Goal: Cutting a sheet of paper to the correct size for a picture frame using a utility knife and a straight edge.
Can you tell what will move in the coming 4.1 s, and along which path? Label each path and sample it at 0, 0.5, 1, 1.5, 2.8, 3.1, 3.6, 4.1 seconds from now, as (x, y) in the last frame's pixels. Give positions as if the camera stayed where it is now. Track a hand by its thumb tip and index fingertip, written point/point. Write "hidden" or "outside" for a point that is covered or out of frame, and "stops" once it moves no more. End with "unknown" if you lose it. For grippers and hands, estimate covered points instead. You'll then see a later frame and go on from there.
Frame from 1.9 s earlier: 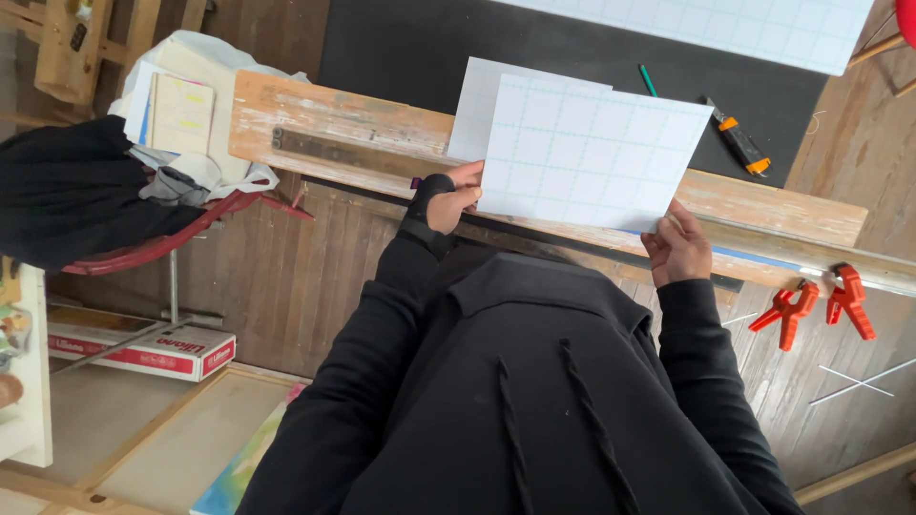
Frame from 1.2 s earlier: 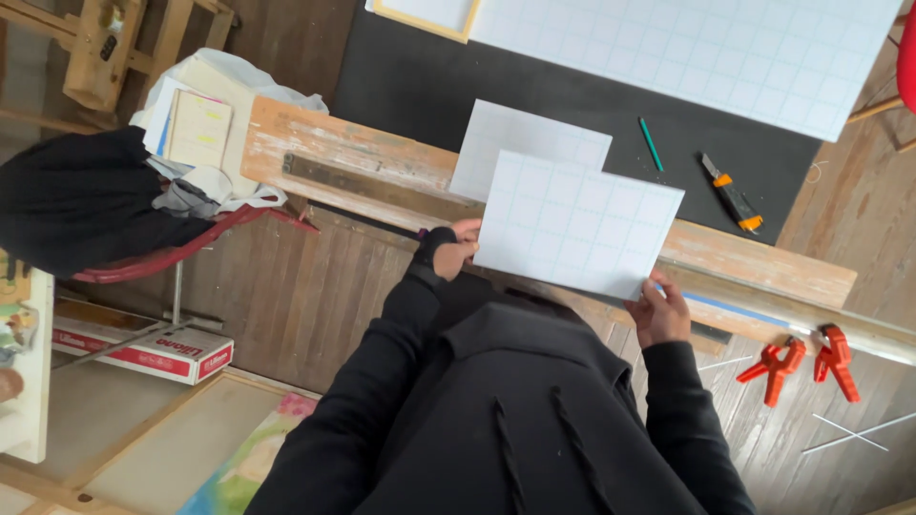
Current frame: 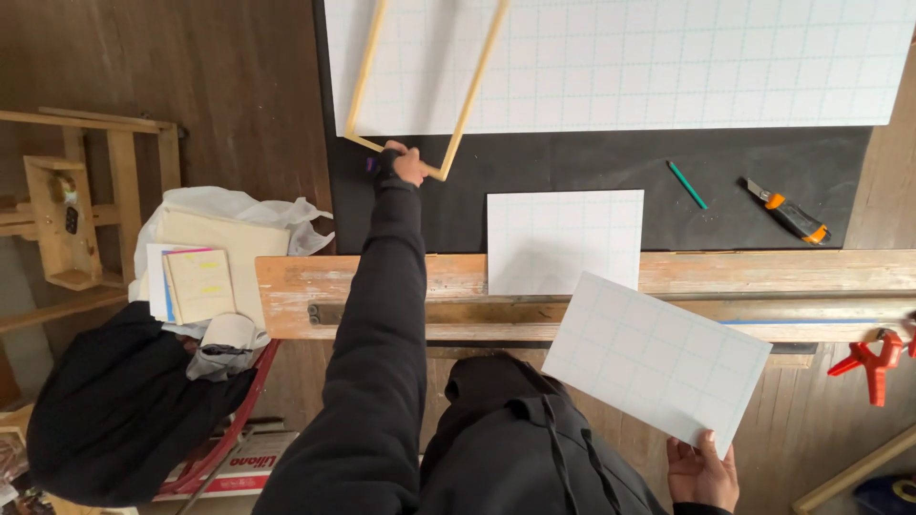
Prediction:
white grid-backed sheet: (654, 360) (661, 325) (675, 364) (692, 399) (678, 409) (675, 455) (662, 411) (627, 364)
light wooden picture frame: (426, 69) (621, 352) (711, 496) outside outside outside outside (676, 481)
left hand: (417, 148)/(409, 151) (490, 307)/(478, 259) (549, 391)/(543, 348) (570, 407)/(561, 361) (559, 425)/(555, 396) (547, 451)/(568, 423) (543, 419)/(534, 376) (517, 351)/(519, 320)
right hand: (712, 432)/(713, 415) (741, 392)/(738, 371) (788, 440)/(765, 407) (811, 469)/(784, 434) (787, 465)/(791, 446) (812, 473)/(802, 442) (779, 437)/(792, 397) (743, 410)/(745, 369)

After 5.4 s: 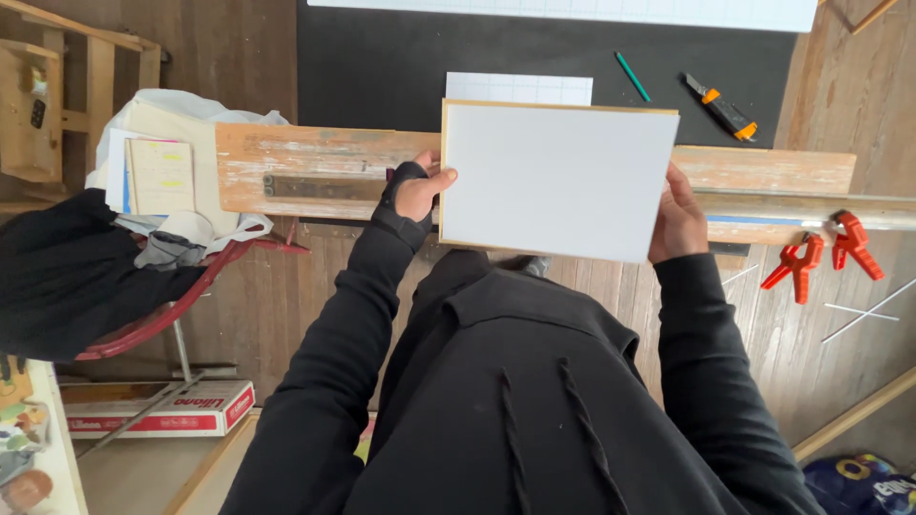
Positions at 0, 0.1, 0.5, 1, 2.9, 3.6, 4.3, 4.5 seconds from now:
white grid-backed sheet: (555, 182) (559, 182) (515, 133) outside hidden hidden hidden hidden
light wooden picture frame: (552, 179) (554, 177) (515, 140) (375, 69) (385, 47) (424, 62) (519, 91) (521, 89)
left hand: (453, 171)/(457, 156) (451, 171)/(455, 157) (413, 139)/(419, 128) (328, 70)/(337, 69) (304, 52)/(293, 26) (344, 48)/(337, 28) (433, 91)/(432, 78) (428, 80)/(433, 81)
right hand: (663, 183)/(660, 157) (655, 182)/(663, 151) (670, 128)/(616, 137) outside outside (555, 39)/(551, 50) (596, 80)/(600, 83) (607, 74)/(601, 80)

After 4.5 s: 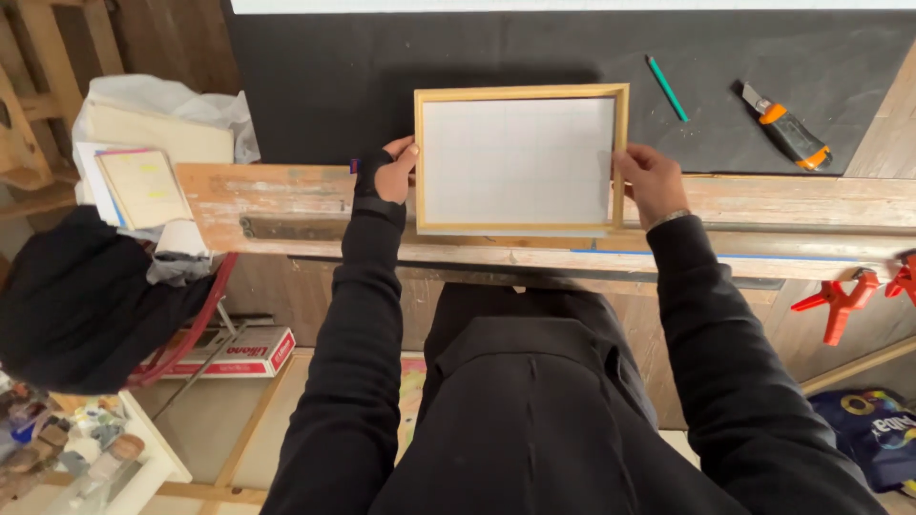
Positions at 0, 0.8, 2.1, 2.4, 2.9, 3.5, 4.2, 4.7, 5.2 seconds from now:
white grid-backed sheet: (518, 163) (524, 210) (545, 205) (592, 238) (615, 247) (613, 257) (615, 195) (609, 198) (597, 224)
light wooden picture frame: (521, 159) (528, 223) (629, 286) (591, 298) (619, 314) (624, 342) (602, 294) (590, 290) (579, 330)
left hand: (416, 145)/(423, 136) (418, 200)/(438, 194) (419, 237)/(434, 227) (450, 267)/(461, 262) (470, 308)/(488, 292) (437, 373)/(446, 338) (427, 352)/(417, 299) (431, 322)/(434, 265) (430, 331)/(435, 275)
right hand: (620, 155)/(615, 152) (627, 232)/(620, 225) (763, 369)/(805, 334) (732, 340)/(769, 310) (773, 332)/(808, 294) (769, 341)/(782, 313) (759, 341)/(795, 300) (725, 403)/(754, 313) (733, 509)/(750, 359)

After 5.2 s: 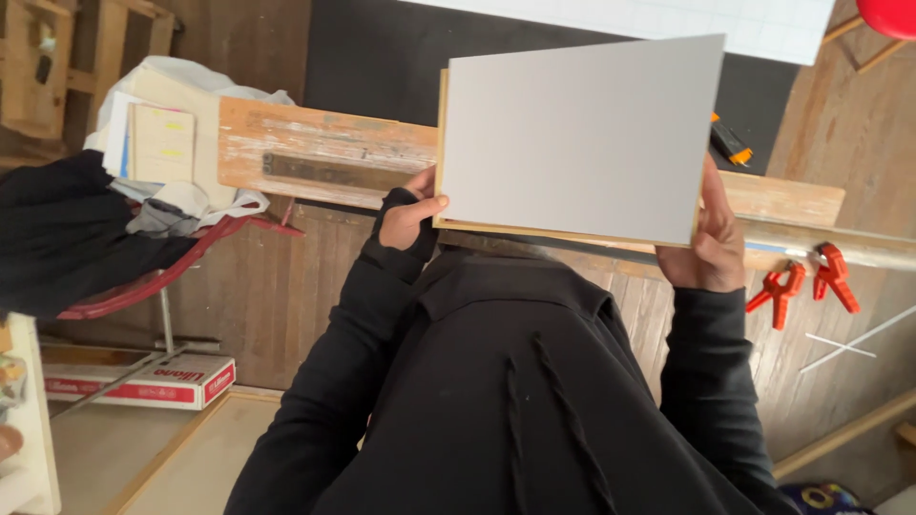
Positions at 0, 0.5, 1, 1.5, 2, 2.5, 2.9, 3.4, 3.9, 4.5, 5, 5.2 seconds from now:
white grid-backed sheet: (578, 140) (556, 135) (576, 143) (569, 130) (563, 138) (569, 130) (584, 164) (581, 182) (562, 193) (557, 78) (536, 94) (531, 90)
light wooden picture frame: (572, 152) (556, 139) (576, 144) (567, 133) (563, 141) (569, 132) (585, 156) (579, 182) (563, 195) (557, 78) (538, 94) (533, 90)
left hand: (443, 198)/(452, 160) (440, 198)/(438, 151) (444, 195)/(442, 151) (449, 181)/(440, 140) (446, 191)/(436, 147) (450, 180)/(442, 138) (439, 191)/(440, 148) (432, 203)/(455, 179) (492, 228)/(519, 226) (488, 190)/(486, 164) (467, 166)/(483, 164) (470, 166)/(481, 157)
right hand: (695, 235)/(693, 142) (660, 203)/(661, 170) (666, 198)/(674, 176) (656, 188)/(657, 175) (641, 201)/(658, 178) (654, 195)/(668, 169) (737, 188)/(686, 141) (713, 168)/(695, 142) (674, 158)/(666, 146) (601, 173)/(592, 166) (582, 191)/(577, 176) (578, 187)/(570, 175)

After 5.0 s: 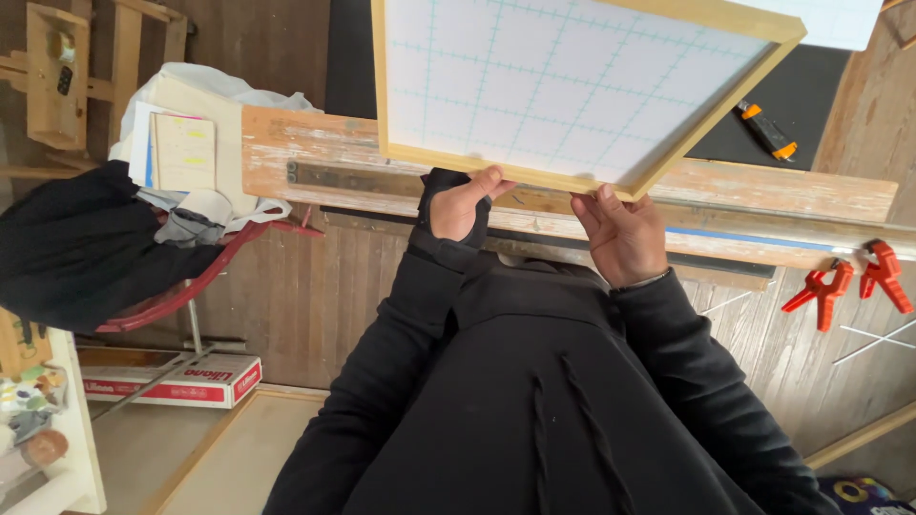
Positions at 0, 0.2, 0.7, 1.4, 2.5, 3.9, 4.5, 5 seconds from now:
white grid-backed sheet: (558, 89) (552, 84) (515, 59) (512, 53) (582, 10) (591, 9) (601, 18) (604, 33)
light wooden picture frame: (561, 89) (555, 84) (517, 57) (514, 52) (585, 9) (594, 8) (603, 17) (606, 33)
green pencil: (676, 72) (676, 72) (676, 72) (664, 61) (569, 104) (559, 101) (523, 109) (452, 109)
left hand: (489, 168)/(505, 163) (492, 167)/(502, 157) (484, 142)/(495, 143) (493, 138)/(504, 135) (520, 133)/(539, 132) (525, 134)/(543, 127) (527, 144)/(547, 144) (526, 168)/(537, 156)
right hand: (611, 187)/(604, 172) (606, 183)/(596, 170) (649, 160)/(651, 142) (664, 82)/(680, 72) (576, 117)/(578, 100) (573, 107)/(573, 97) (534, 120)/(536, 107) (462, 127)/(462, 109)

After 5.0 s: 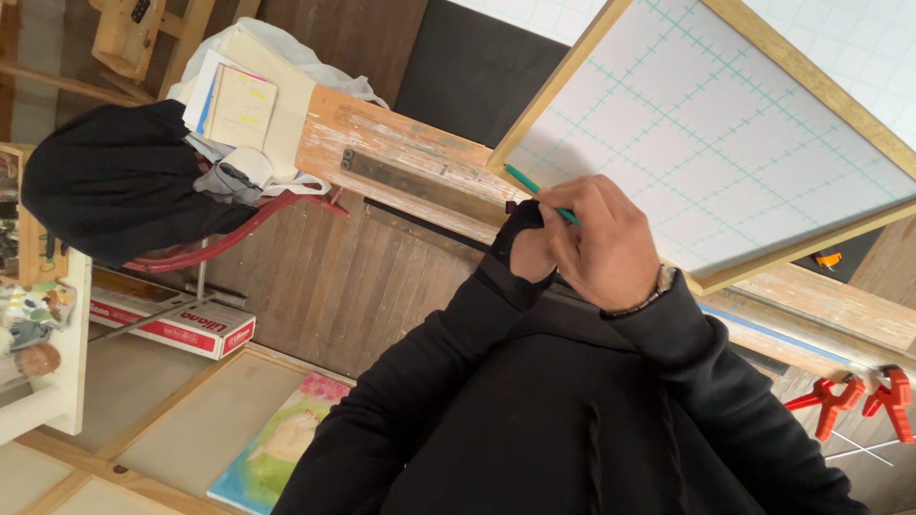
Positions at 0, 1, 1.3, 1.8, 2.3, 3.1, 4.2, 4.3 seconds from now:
white grid-backed sheet: (694, 136) (678, 124) (676, 123) (673, 125) (661, 128) (660, 133) (638, 171) (641, 169)
light wooden picture frame: (696, 136) (681, 124) (679, 123) (676, 125) (665, 128) (665, 131) (639, 172) (642, 170)
green pencil: (544, 196) (590, 221) (605, 226) (621, 231) (705, 269) (790, 293) (752, 240) (753, 239)
left hand: (580, 237)/(594, 228) (578, 220)/(589, 219) (583, 221)/(595, 218) (575, 223)/(591, 224) (569, 215)/(580, 220) (569, 213)/(583, 217) (596, 253)/(596, 248) (597, 250)/(598, 244)
right hand: (545, 211)/(552, 197) (592, 235)/(600, 226) (609, 240)/(618, 231) (625, 244)/(634, 236) (704, 276)/(715, 269) (767, 262)/(758, 252) (713, 247)/(716, 249) (715, 246)/(718, 248)

